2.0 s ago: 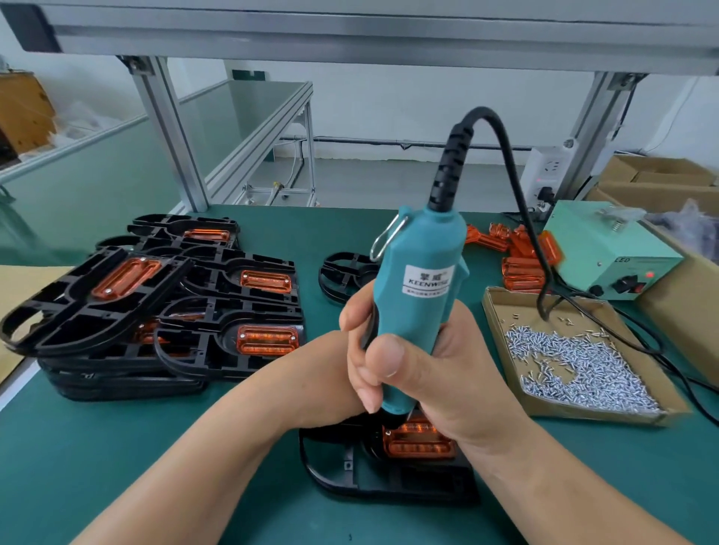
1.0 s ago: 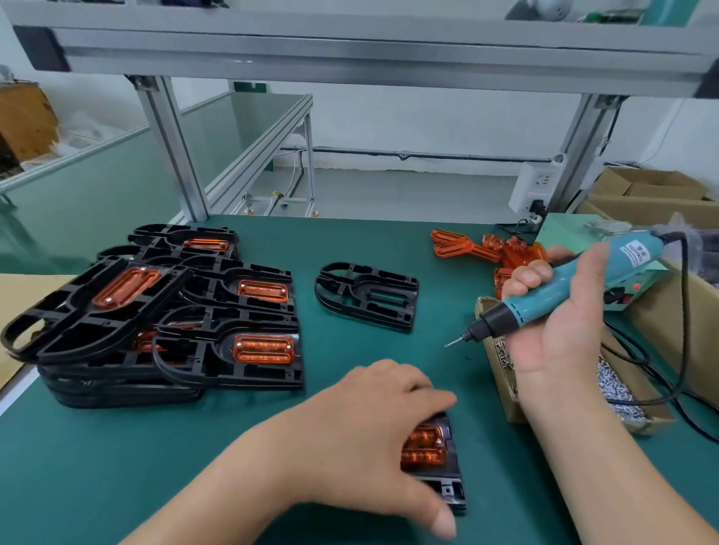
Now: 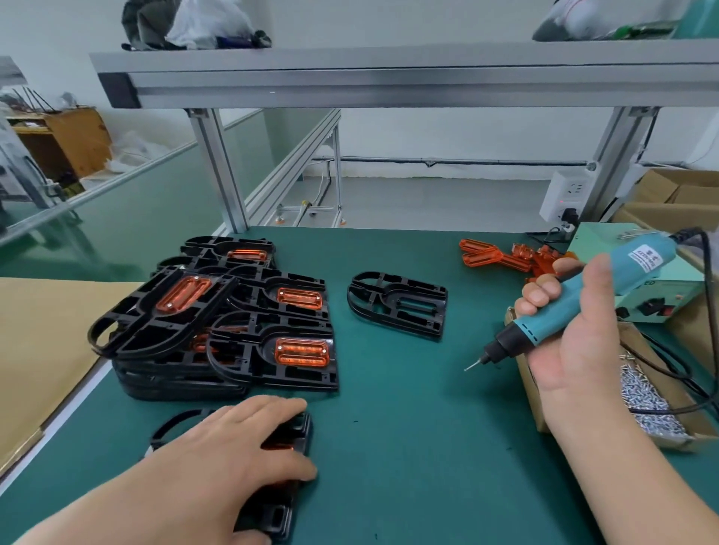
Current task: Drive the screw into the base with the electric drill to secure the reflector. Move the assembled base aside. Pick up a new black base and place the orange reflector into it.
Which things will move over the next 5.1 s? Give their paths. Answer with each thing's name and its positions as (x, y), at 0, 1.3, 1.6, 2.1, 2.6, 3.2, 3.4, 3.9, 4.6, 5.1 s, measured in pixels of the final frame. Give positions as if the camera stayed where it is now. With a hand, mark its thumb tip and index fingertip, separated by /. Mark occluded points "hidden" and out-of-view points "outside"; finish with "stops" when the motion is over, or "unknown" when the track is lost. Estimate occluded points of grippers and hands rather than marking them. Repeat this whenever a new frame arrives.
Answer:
teal electric drill: (582, 294) (578, 295) (581, 294) (667, 291) (692, 302) (658, 304) (660, 303) (658, 303) (625, 293) (616, 295)
black plastic base: (399, 305) (399, 305) (400, 303) (425, 368) (431, 407) (430, 404) (430, 404) (430, 404) (430, 404) (433, 413)
orange reflector: hidden hidden hidden hidden hidden hidden hidden (488, 301) (450, 362) (449, 377)
right hand: (597, 255)/(559, 270) (595, 256)/(557, 272) (599, 254)/(562, 269) (702, 260)/(654, 269) outside/(684, 274) (688, 265)/(646, 273) (689, 264)/(646, 270) (685, 263)/(648, 271) (644, 253)/(611, 264) (632, 254)/(599, 267)

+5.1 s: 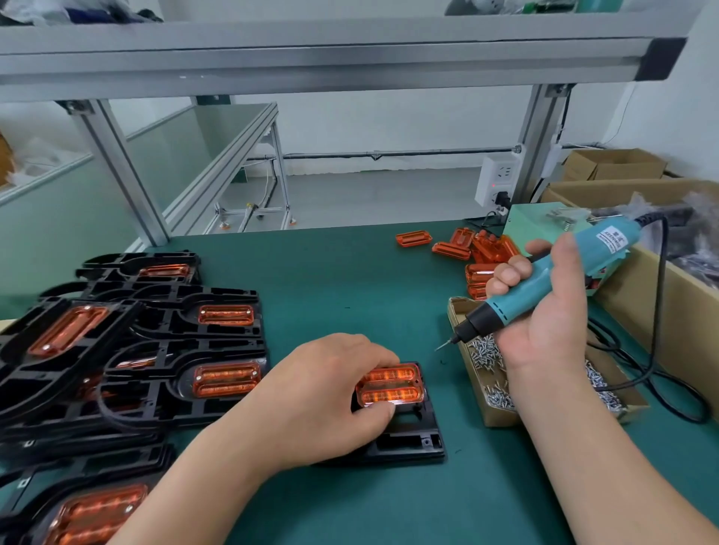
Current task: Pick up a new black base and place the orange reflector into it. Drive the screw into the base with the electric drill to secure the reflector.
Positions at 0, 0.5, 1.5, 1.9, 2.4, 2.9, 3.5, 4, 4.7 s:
teal electric drill: (547, 278) (547, 278) (547, 275) (545, 277) (550, 278) (566, 275) (612, 274) (630, 279) (623, 278)
black plastic base: (380, 425) (376, 422) (373, 451) (371, 456) (372, 448) (376, 460) (380, 470) stops
orange reflector: (390, 385) (386, 403) (391, 429) (392, 439) (391, 432) (396, 449) (401, 453) stops
left hand: (392, 402)/(400, 371) (396, 414)/(405, 369) (411, 399)/(390, 377) (413, 410)/(385, 383) (410, 408)/(400, 383) (424, 433)/(428, 390) (433, 369)/(438, 355) (518, 375)/(498, 366) (518, 381)/(522, 380)
right hand: (558, 235)/(530, 251) (558, 237)/(530, 251) (551, 236)/(524, 252) (549, 238)/(524, 252) (556, 236)/(529, 253) (579, 234)/(549, 250) (630, 236)/(598, 249) (646, 242)/(615, 254) (639, 239)/(606, 252)

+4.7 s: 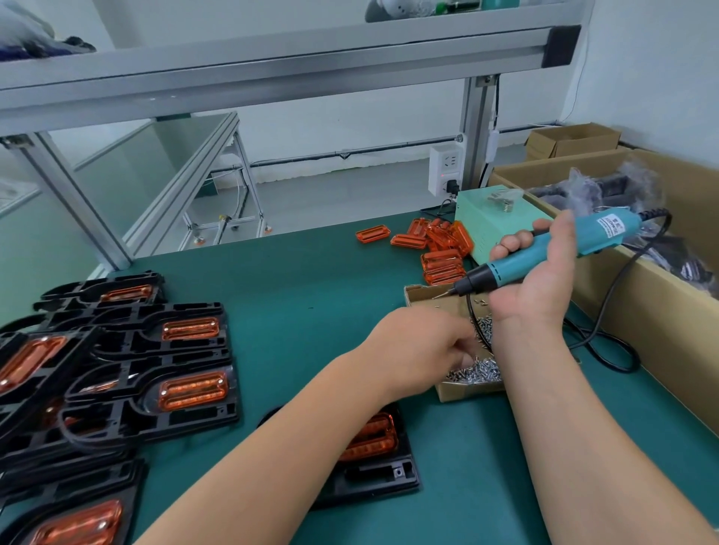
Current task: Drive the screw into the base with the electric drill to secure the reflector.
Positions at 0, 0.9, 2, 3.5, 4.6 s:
teal electric drill: (548, 249) (503, 246) (485, 252) (457, 263) (411, 275)
small silver screw: hidden (364, 332) (382, 341) (384, 366) (388, 420)
left hand: (466, 355)/(469, 354) (356, 334)/(351, 330) (366, 355)/(375, 358) (364, 358)/(374, 367) (374, 421)/(364, 380)
right hand: (556, 212)/(532, 227) (507, 208)/(484, 223) (490, 210)/(464, 225) (450, 225)/(431, 243) (385, 265)/(379, 280)

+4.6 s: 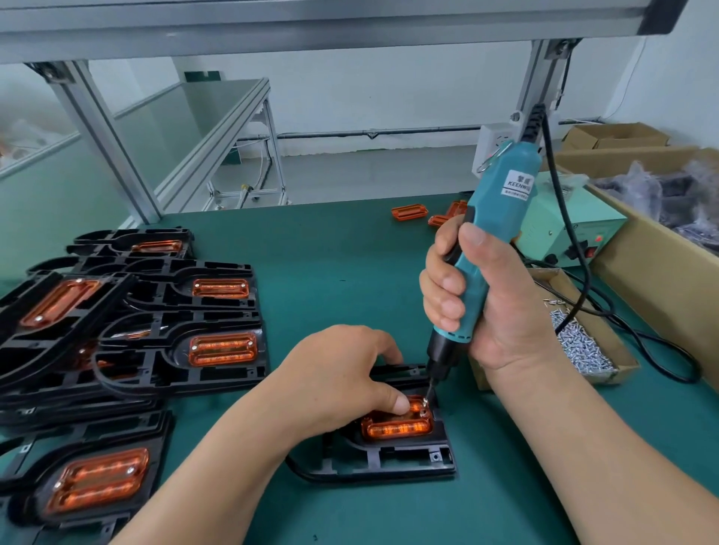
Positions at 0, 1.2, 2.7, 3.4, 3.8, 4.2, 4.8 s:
teal electric drill: (483, 247) (430, 274) (520, 249) (521, 248) (517, 250) (515, 250) (513, 243)
left hand: (409, 401)/(399, 359) (413, 399)/(396, 376) (358, 319)/(369, 312) (383, 333)/(398, 323) (388, 344)/(407, 329) (387, 347)/(405, 334) (391, 348)/(399, 334)
right hand: (459, 233)/(441, 252) (370, 309)/(394, 324) (518, 208)/(501, 227) (520, 207)/(500, 225) (518, 207)/(494, 226) (511, 208)/(492, 226) (514, 203)/(485, 222)

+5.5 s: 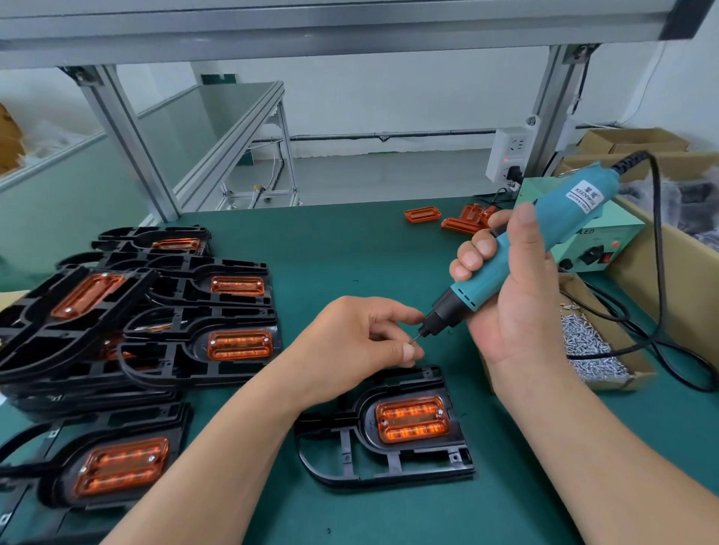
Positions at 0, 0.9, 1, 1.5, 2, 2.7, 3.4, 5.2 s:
teal electric drill: (522, 247) (530, 253) (527, 252) (538, 244) (533, 247) (464, 270) (388, 274) (440, 245)
small silver screw: (413, 342) (410, 332) (408, 331) (412, 327) (416, 331) (392, 407) hidden (382, 428)
left hand: (411, 348)/(419, 317) (401, 338)/(410, 311) (399, 336)/(408, 312) (403, 332)/(407, 334) (410, 340)/(407, 342) (389, 349)/(387, 363) (367, 352)/(370, 360) (397, 372)/(375, 369)
right hand: (518, 208)/(491, 228) (544, 209)/(510, 230) (539, 210)/(505, 230) (543, 204)/(513, 225) (532, 209)/(505, 228) (444, 240)/(425, 263) (370, 264)/(341, 290) (424, 227)/(377, 243)

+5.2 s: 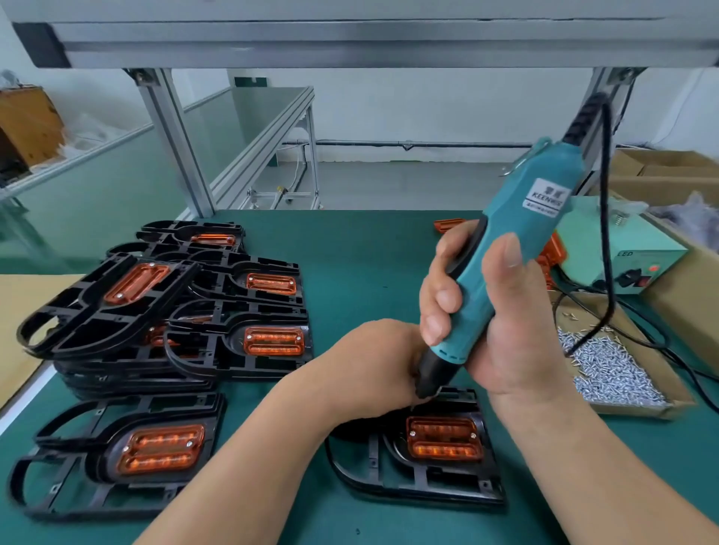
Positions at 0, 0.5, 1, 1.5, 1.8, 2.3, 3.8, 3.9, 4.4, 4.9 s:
teal electric drill: (500, 258) (492, 290) (489, 299) (461, 319) (455, 323) (446, 332) (440, 322) (440, 317) (441, 313) (438, 310)
black plastic base: (416, 447) (385, 422) (387, 413) (385, 413) (382, 412) (380, 417) (393, 416) (391, 417) (367, 453) (191, 477)
orange reflector: (444, 438) (411, 411) (413, 404) (413, 404) (409, 404) (408, 409) (419, 406) (419, 408) (396, 447) (232, 472)
left hand: (428, 380)/(409, 375) (401, 360)/(391, 365) (416, 355)/(402, 355) (408, 354)/(406, 357) (402, 353)/(402, 355) (403, 355)/(403, 356) (442, 459)/(419, 320) (441, 475)/(417, 323) (415, 512)/(403, 360) outside/(254, 374)
right hand: (489, 240)/(431, 252) (495, 234)/(461, 268) (477, 246)/(468, 273) (435, 278)/(435, 282) (426, 298)/(431, 290) (415, 314)/(433, 302) (431, 306)/(435, 300) (434, 306)/(438, 299) (434, 324)/(441, 297) (436, 320)/(439, 303)

